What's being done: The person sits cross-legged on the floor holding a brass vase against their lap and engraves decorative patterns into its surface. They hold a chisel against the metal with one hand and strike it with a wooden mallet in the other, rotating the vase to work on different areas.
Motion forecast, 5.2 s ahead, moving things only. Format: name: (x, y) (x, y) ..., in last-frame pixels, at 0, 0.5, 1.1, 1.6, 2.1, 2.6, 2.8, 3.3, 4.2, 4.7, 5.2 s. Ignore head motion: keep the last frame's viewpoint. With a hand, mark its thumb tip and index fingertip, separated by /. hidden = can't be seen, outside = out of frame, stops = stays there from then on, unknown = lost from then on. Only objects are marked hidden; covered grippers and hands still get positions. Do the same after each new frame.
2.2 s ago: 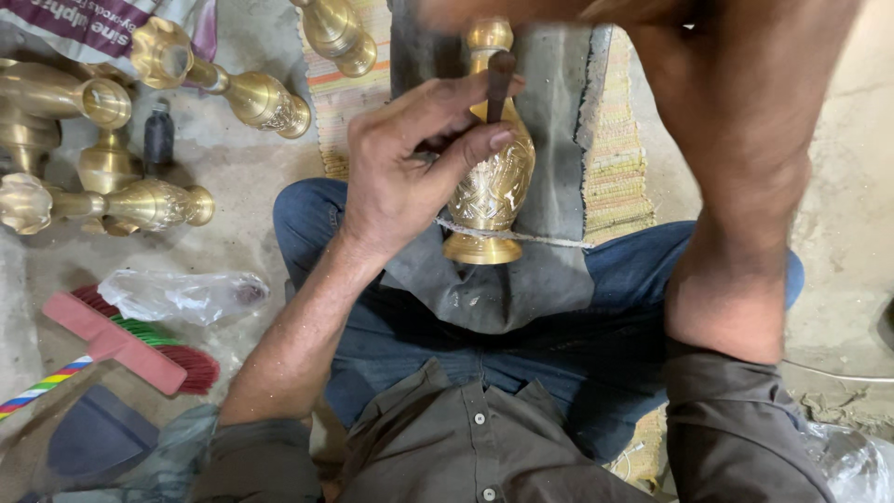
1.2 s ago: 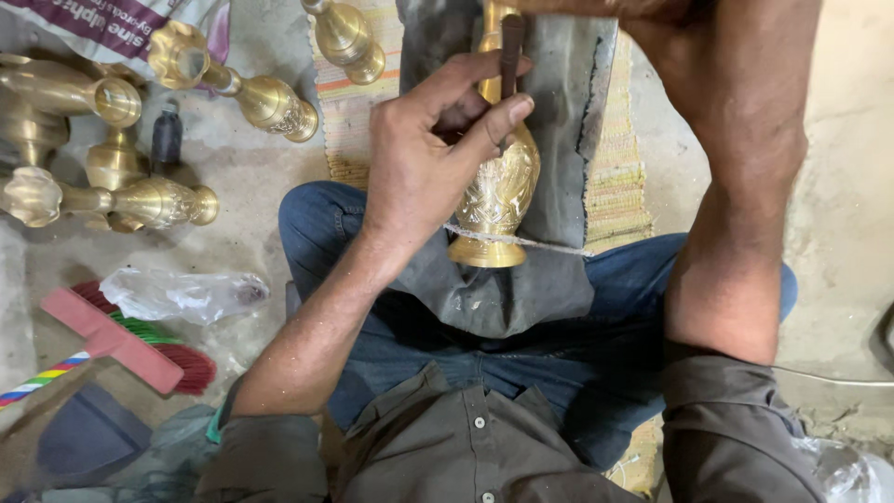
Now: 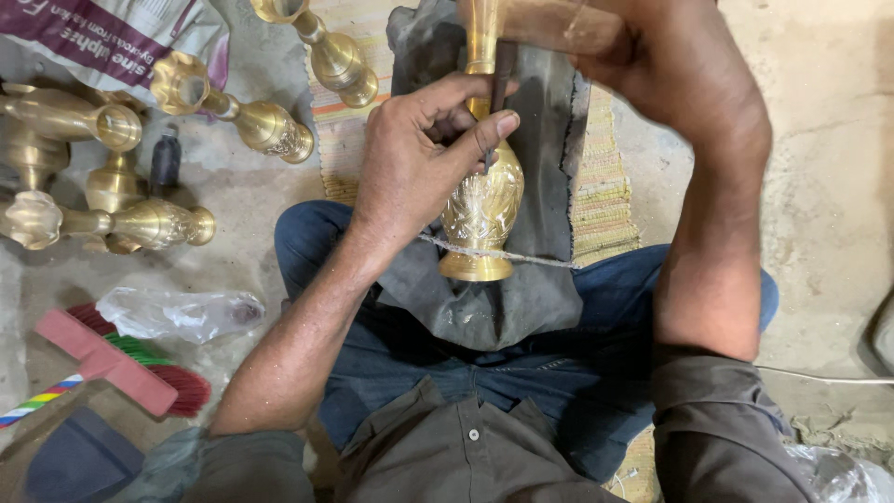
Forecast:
wooden block mallet: (556, 25) (586, 23) (561, 29) (612, 58) (558, 38) (582, 26) (602, 29) (558, 31) (564, 33) (634, 19) (617, 51)
right hand: (582, 47)/(632, 46) (565, 57)/(603, 38) (576, 58)/(609, 38) (577, 43)/(633, 64) (575, 54)/(613, 66) (593, 45)/(620, 47) (594, 28)/(609, 35) (589, 71)/(602, 33) (616, 37)/(662, 53) (591, 27)/(618, 30) (576, 60)/(618, 49)

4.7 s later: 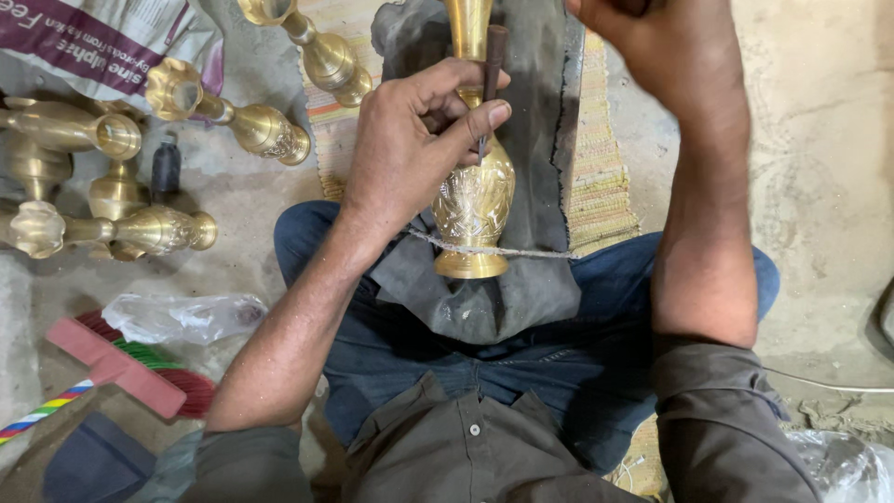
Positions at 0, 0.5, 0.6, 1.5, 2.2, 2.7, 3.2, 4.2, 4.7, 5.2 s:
dark metal chisel: (489, 89) (491, 91) (490, 90) (491, 94) (476, 97) (477, 98) (475, 98) (469, 73) (488, 101) (480, 98)
wooden block mallet: (626, 6) (610, 39) (551, 20) (602, 19) (540, 23) (568, 22) (532, 23) (523, 23) (562, 15) (536, 26)
left hand: (502, 114)/(499, 79) (502, 113)/(499, 79) (501, 114)/(500, 74) (502, 119)/(503, 76) (491, 117)/(493, 77) (490, 119)/(496, 77) (487, 120)/(494, 77) (484, 106)/(481, 69) (498, 129)/(486, 102) (496, 119)/(484, 94)
right hand: (583, 16)/(610, 18) (569, 50)/(611, 37) (570, 50)/(600, 30) (574, 43)/(603, 46) (561, 47)/(595, 53) (560, 44)/(591, 33) (544, 54)/(584, 39) (525, 86)/(554, 39) (577, 47)/(607, 7) (554, 55)/(586, 60)

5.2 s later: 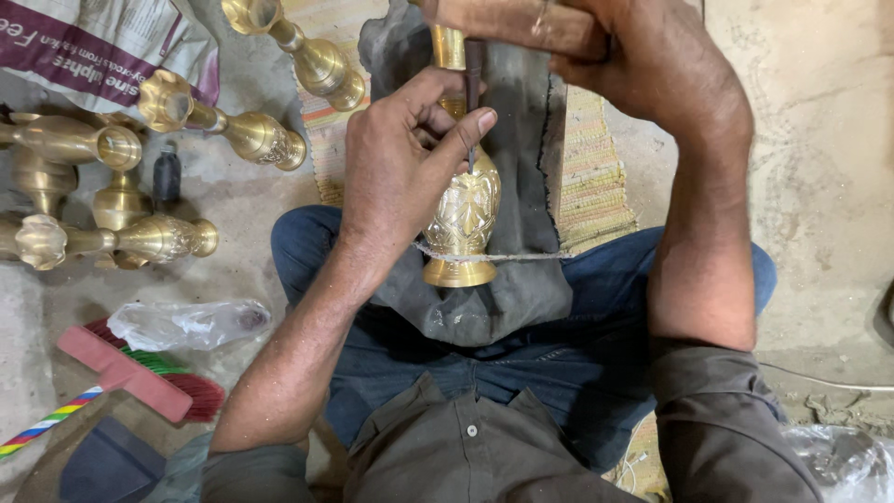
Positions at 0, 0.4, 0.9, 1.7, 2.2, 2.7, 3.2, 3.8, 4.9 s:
dark metal chisel: (472, 98) (473, 98) (472, 96) (475, 98) (476, 100) (471, 104) (466, 118) (452, 141) (459, 151)
wooden block mallet: (528, 22) (530, 24) (575, 23) (542, 31) (596, 39) (605, 29) hidden hidden (527, 103)
left hand: (489, 119)/(477, 93) (486, 116)/(474, 89) (489, 113)/(476, 88) (490, 118)/(479, 81) (491, 120)/(483, 81) (487, 129)/(477, 101) (481, 151)/(462, 102) (468, 175)/(451, 128) (472, 176)/(453, 129)
right hand: (548, 51)/(580, 55) (541, 53)/(587, 49) (541, 46)/(578, 42) (541, 43)/(575, 44) (557, 55)/(592, 54) (570, 48)/(591, 43) (611, 83)/(644, 71) (604, 110)/(626, 107) (628, 128)/(648, 134)

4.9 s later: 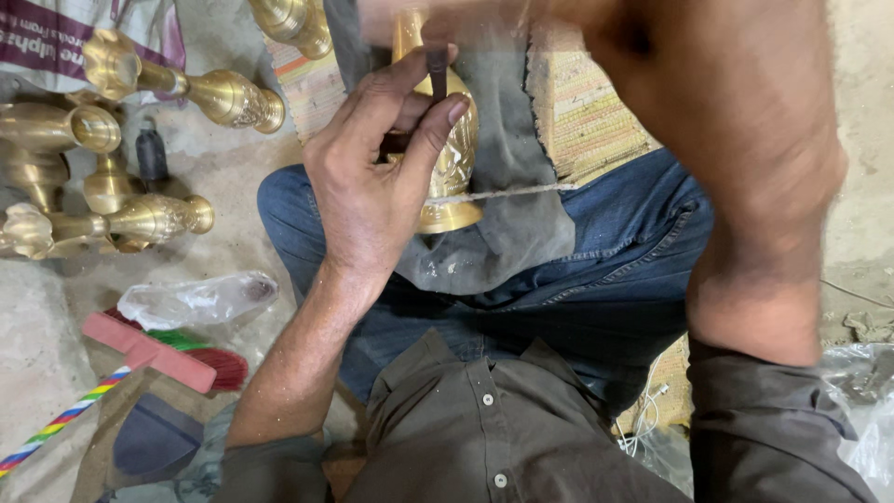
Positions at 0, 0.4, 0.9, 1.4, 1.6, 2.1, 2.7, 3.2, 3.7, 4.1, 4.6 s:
dark metal chisel: (439, 84) (435, 80) (433, 102) (417, 116) (417, 130) (454, 115) (501, 95) (528, 111) (532, 113) (519, 95) (478, 70)
wooden block mallet: (510, 17) (614, 23) (501, 37) (500, 31) (475, 48) (485, 92) (587, 42) (661, 75) (614, 78) (613, 64) (611, 11)
left hand: (457, 112)/(429, 59) (454, 112)/(425, 62) (451, 122)/(419, 78) (444, 130)/(410, 120) (444, 143)/(409, 140) (443, 160)/(411, 146) (507, 128)/(496, 73) (520, 146)/(532, 92) (522, 150)/(535, 98) (521, 135)/(522, 79) (485, 109)/(475, 51)
right hand: (630, 30)/(653, 34) (623, 31)/(639, 29) (634, 47)/(651, 26) (637, 72)/(657, 55) (644, 81)/(664, 58) (665, 87)/(686, 54) (626, 72)/(651, 36) (593, 70)/(626, 62) (602, 67)/(631, 62) (607, 84)/(639, 65) (654, 36)/outside

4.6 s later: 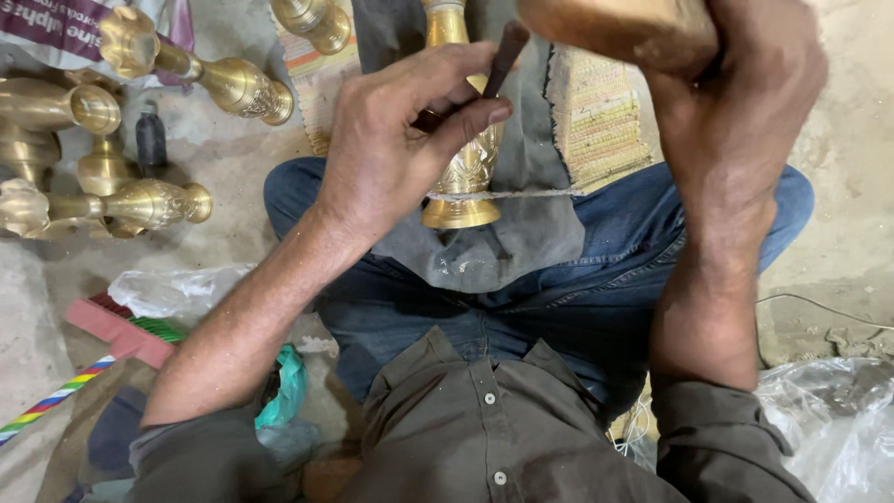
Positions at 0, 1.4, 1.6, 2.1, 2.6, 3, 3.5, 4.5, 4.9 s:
dark metal chisel: (497, 75) (510, 89) (509, 86) (540, 121) (556, 154) (561, 194) (534, 115) (479, 95) (439, 113)
wooden block mallet: (626, 28) (619, 34) (625, 41) (690, 113) (731, 180) (712, 213) (706, 177) (674, 13) (512, 30)
left hand: (501, 114)/(496, 57) (509, 129)/(507, 70) (512, 130)/(506, 79) (531, 156)/(546, 105) (536, 181)/(570, 140) (520, 187)/(547, 172) (523, 151)/(545, 93) (491, 128)/(474, 84) (467, 127)/(434, 112)
right hand: (665, 54)/(689, 17) (676, 76)/(672, 58) (682, 82)/(671, 52) (650, 91)/(714, 56) (661, 104)/(692, 101) (665, 113)/(687, 132) (673, 86)/(700, 109) (668, 72)/(704, 9) (669, 78)/(694, 22)

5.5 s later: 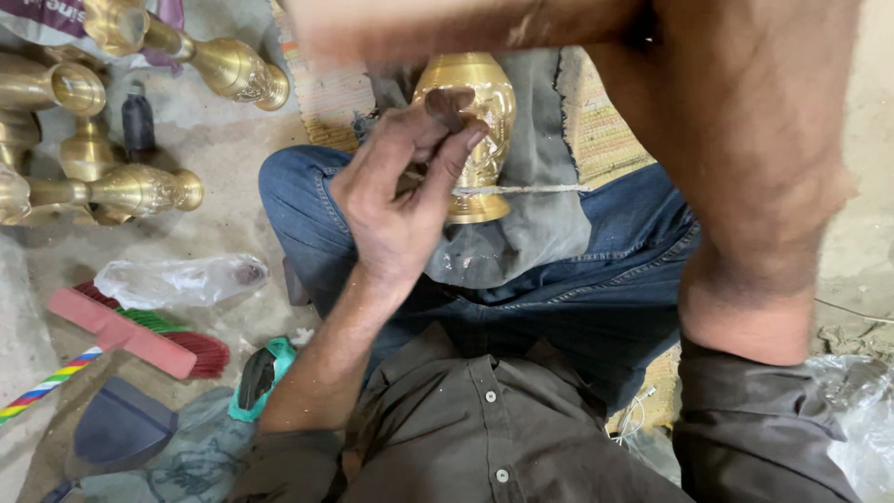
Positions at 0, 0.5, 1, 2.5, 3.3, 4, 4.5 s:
dark metal chisel: (448, 115) (469, 84) (471, 89) (484, 97) (491, 97) (494, 105) (494, 97)
wooden block mallet: (482, 25) (580, 22) (570, 23) (579, 28) (685, 51) (548, 48) (675, 56)
left hand: (471, 132)/(445, 101) (484, 116)/(454, 66) (482, 126)/(460, 76) (491, 134)/(472, 83) (498, 137)/(486, 74) (497, 137)/(490, 76) (493, 137)/(489, 67)
right hand: (660, 81)/(690, 36) (687, 55)/(724, 16) (692, 57)/(725, 25) (651, 76)/(670, 40) (652, 71)/(666, 35) (654, 85)/(667, 46) (655, 89)/(661, 75)

